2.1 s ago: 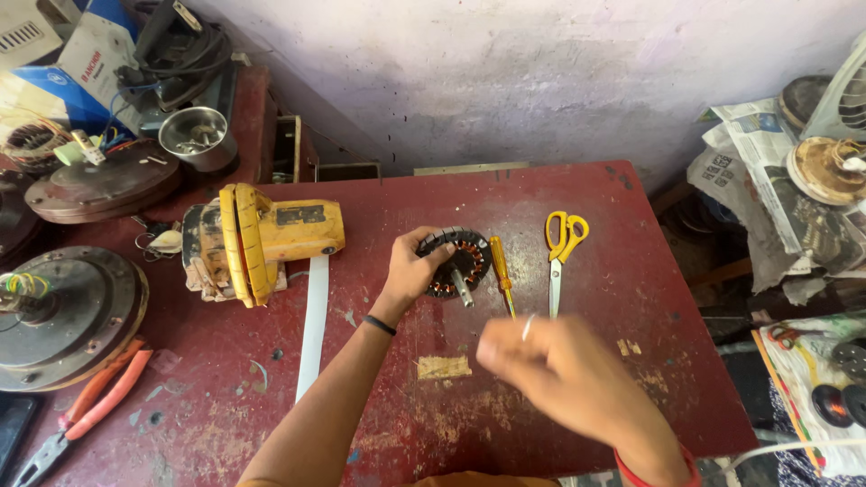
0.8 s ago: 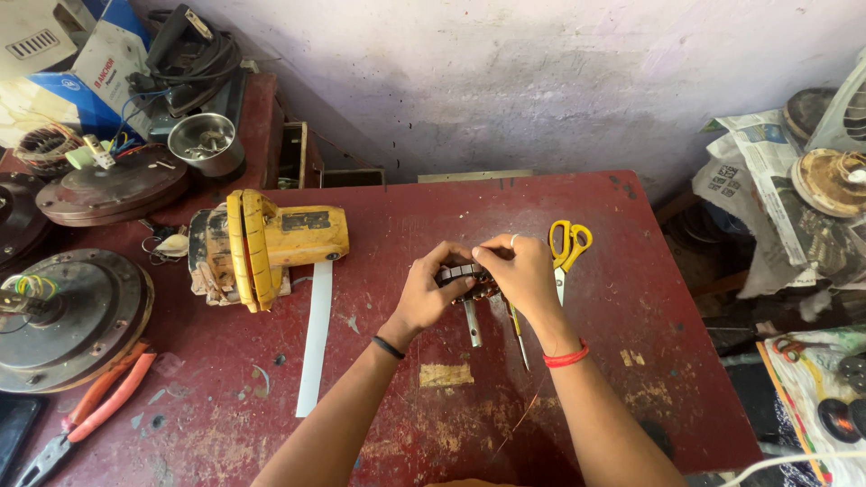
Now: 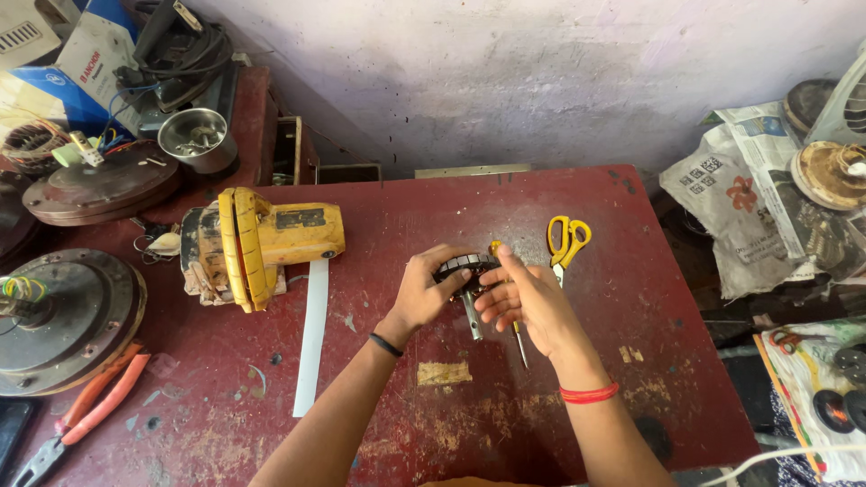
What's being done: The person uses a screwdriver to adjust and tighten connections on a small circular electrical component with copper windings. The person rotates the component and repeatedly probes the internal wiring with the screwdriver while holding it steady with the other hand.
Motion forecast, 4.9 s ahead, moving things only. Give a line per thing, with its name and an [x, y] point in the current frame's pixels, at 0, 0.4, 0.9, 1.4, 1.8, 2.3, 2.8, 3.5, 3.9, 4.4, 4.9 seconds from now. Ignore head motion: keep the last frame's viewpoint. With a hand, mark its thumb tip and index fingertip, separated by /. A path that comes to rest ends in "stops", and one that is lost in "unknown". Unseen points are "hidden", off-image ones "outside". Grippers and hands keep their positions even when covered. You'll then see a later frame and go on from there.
small round motor stator with copper windings: [467, 272] [466, 272] [457, 266] [453, 265] [437, 281] [444, 284] [444, 283] [442, 284] stops
yellow-handled screwdriver: [516, 326] [516, 326] [516, 326] [516, 326] [516, 326] [475, 242] [456, 193] [454, 214] [478, 224] [457, 267] [442, 259]
left hand: [467, 273]/[474, 254] [463, 270]/[469, 259] [453, 262]/[456, 245] [448, 260]/[450, 247] [418, 256]/[428, 256] [428, 256]/[441, 255] [432, 257]/[441, 259] [437, 257]/[443, 258] stops
right hand: [507, 254]/[488, 283] [497, 297]/[495, 300] [484, 341]/[482, 342] [431, 460]/[435, 461] [508, 316]/[518, 314] [496, 287]/[495, 291] [460, 231]/[469, 220] [453, 246]/[457, 243] [464, 244]/[467, 239] [449, 260]/[449, 255] [448, 253]/[448, 260]

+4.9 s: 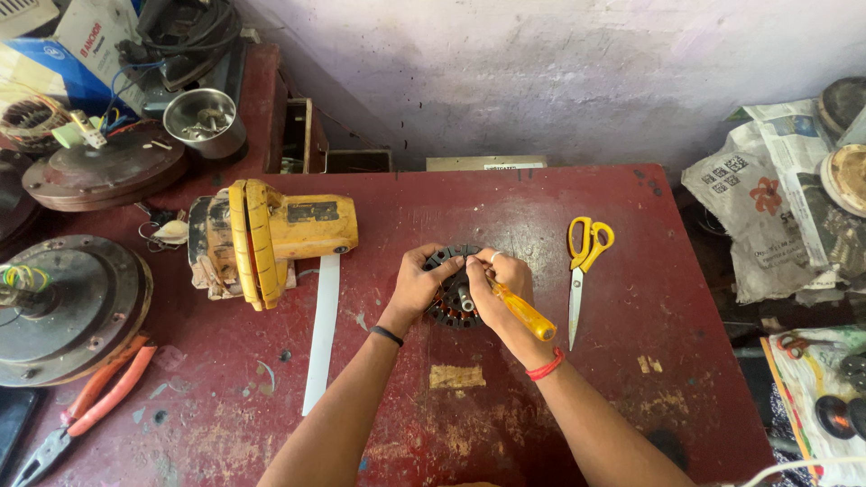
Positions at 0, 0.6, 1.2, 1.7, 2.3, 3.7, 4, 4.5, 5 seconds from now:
yellow-handled screwdriver: [506, 296] [540, 305] [504, 223] [498, 217] [568, 279] hidden [535, 293] stops
left hand: [460, 259]/[459, 262] [444, 258]/[455, 261] [457, 272]/[458, 270] [457, 265]/[455, 274] [448, 261]/[448, 245] [453, 272]/[455, 247] [455, 283]/[463, 267] [451, 281]/[455, 246] [454, 282]/[450, 243]
right hand: [471, 258]/[470, 264] [483, 270]/[478, 271] [463, 246]/[470, 251] [459, 248]/[464, 253] [541, 317]/[562, 335] [464, 277]/[464, 265] [469, 280]/[464, 275] [463, 230]/[467, 226] [469, 245]/[471, 236]

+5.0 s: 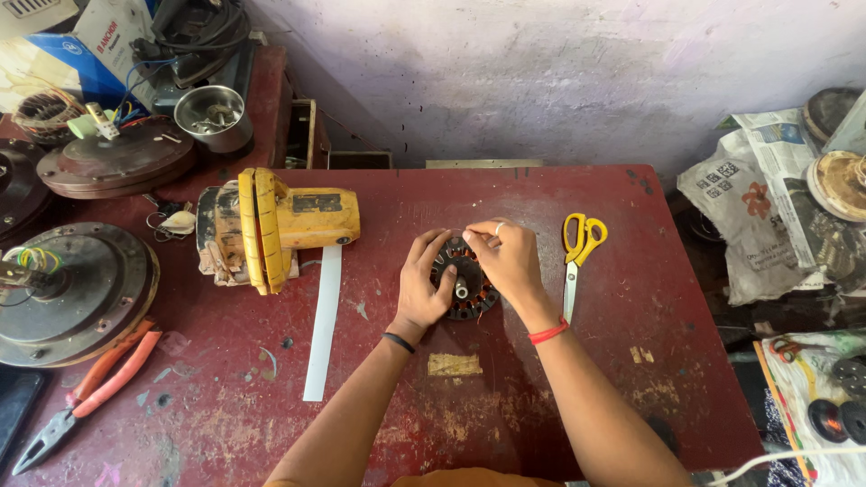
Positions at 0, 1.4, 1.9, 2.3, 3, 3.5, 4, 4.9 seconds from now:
small round motor stator with copper windings: [463, 279] [459, 277] [466, 286] [473, 300] [460, 280] [464, 273] [463, 270] [455, 273]
left hand: [452, 270]/[448, 232] [450, 232]/[459, 254] [469, 260]/[466, 242] [466, 268]/[478, 255] [445, 280]/[437, 265] [468, 290]/[450, 262] [473, 284]/[451, 262] [415, 282]/[432, 248]
right hand: [467, 234]/[469, 226] [476, 282]/[474, 280] [471, 321]/[476, 323] [498, 324]/[486, 316] [462, 289]/[465, 271] [486, 277]/[477, 266] [474, 265]/[472, 262] [520, 296]/[528, 282]

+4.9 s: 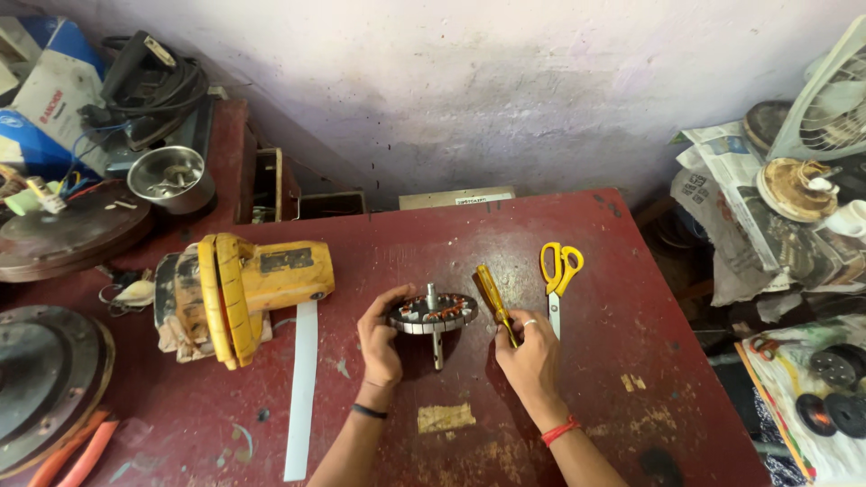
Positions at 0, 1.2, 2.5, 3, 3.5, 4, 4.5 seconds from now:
small round motor stator with copper windings: [433, 313] [437, 318] [437, 329] [444, 310] [444, 316] [438, 316] [432, 306]
yellow-handled screwdriver: [502, 315] [481, 254] [431, 300] [453, 270] [441, 250] [472, 266] [481, 231]
left hand: [392, 327]/[407, 288] [418, 294]/[432, 286] [441, 335]/[431, 313] [447, 318]/[436, 307] [452, 328]/[434, 316] [449, 327]/[429, 311] [439, 313]/[422, 299]
right hand: [503, 329]/[510, 314] [490, 244]/[486, 250] [440, 314]/[440, 316] [447, 292]/[447, 290] [444, 292]/[447, 288] [448, 304]/[453, 299] [450, 265]/[454, 260]

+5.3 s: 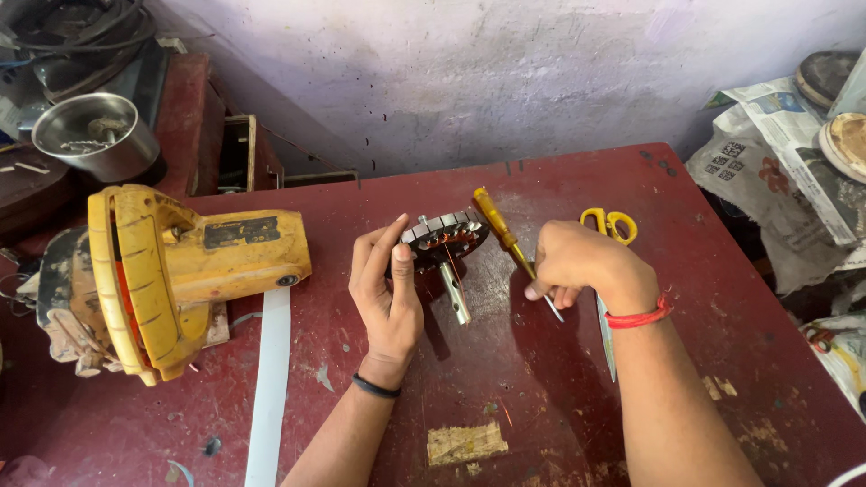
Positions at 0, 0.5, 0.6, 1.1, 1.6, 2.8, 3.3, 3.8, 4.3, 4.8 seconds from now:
small round motor stator with copper windings: [441, 239] [437, 243] [436, 243] [442, 236] [444, 236] [453, 268] [445, 257] [446, 256] [466, 273] [461, 262]
yellow-handled screwdriver: [514, 250] [477, 208] stops
thin copper wire strand: [456, 273] hidden hidden hidden hidden [511, 345] [517, 356] [483, 334] [489, 365] [477, 370]
left hand: [404, 244]/[407, 218] [408, 256]/[440, 237] [409, 259]/[449, 241] [437, 270]/[446, 258] [447, 261]/[450, 242] [455, 287]/[456, 287] [452, 279]/[452, 272] [450, 277]/[446, 273] [490, 292]/[465, 248] [465, 276]/[452, 244]
right hand: [532, 290]/[551, 289] [460, 267]/[469, 264] [466, 264]/[468, 264] [472, 282]/[479, 281] [472, 295]/[468, 295] [471, 249]/[469, 248] [475, 222]/[470, 215] [473, 266]/[461, 232] [505, 251]/[457, 225] [489, 259]/[467, 224]

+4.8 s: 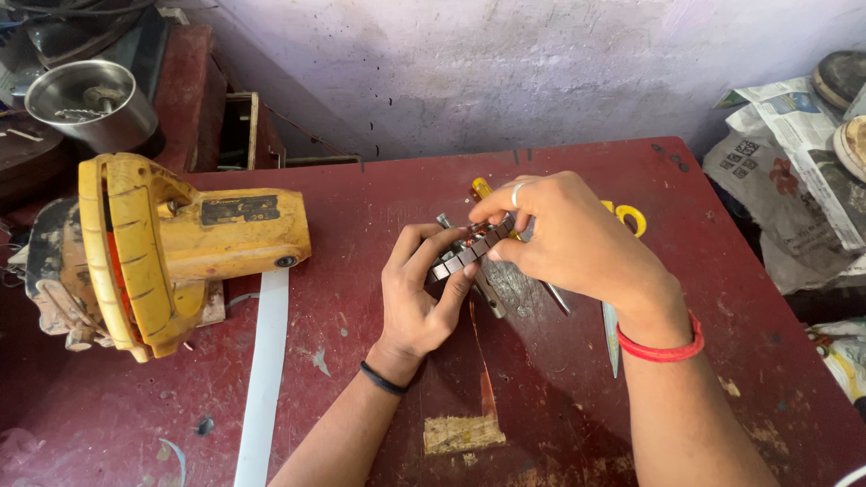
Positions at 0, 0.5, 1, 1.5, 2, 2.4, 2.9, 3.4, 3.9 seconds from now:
small round motor stator with copper windings: [470, 252] [453, 234] [433, 227] [426, 224] [428, 223] [433, 217] [424, 218] [431, 217] [443, 226]
thin copper wire strand: [482, 363] [551, 290] [537, 310] [480, 350] [402, 348] [434, 349] hidden hidden hidden
left hand: [472, 266]/[461, 234] [450, 246]/[442, 226] [418, 230]/[417, 211] [403, 222]/[402, 205] [415, 222]/[413, 206] [430, 226]/[425, 206] [415, 223]/[409, 193] [435, 232]/[418, 196] [474, 263]/[434, 185]
right hand: [498, 250]/[477, 213] [497, 194]/[494, 190] [475, 221]/[472, 222] [445, 290]/[452, 297] [424, 461]/[408, 454] [444, 232]/[443, 214] [444, 232]/[432, 202] [455, 231]/[442, 207] [469, 237]/[465, 227]

